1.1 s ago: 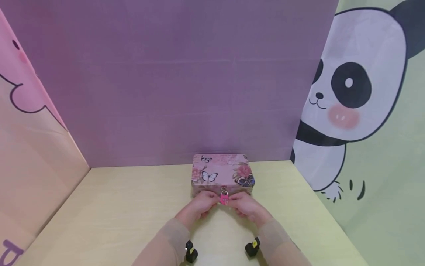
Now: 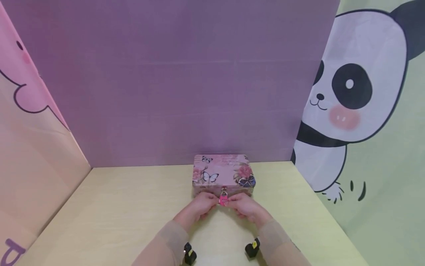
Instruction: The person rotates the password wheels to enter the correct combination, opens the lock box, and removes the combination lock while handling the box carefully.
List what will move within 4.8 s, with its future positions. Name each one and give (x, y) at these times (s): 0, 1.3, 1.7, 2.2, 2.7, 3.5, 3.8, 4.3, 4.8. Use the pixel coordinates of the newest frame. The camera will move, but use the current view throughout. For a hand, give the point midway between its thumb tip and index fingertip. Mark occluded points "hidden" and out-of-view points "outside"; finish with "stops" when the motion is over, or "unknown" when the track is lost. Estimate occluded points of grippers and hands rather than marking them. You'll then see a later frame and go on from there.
right hand: (225, 205) (226, 206) (229, 199) stops

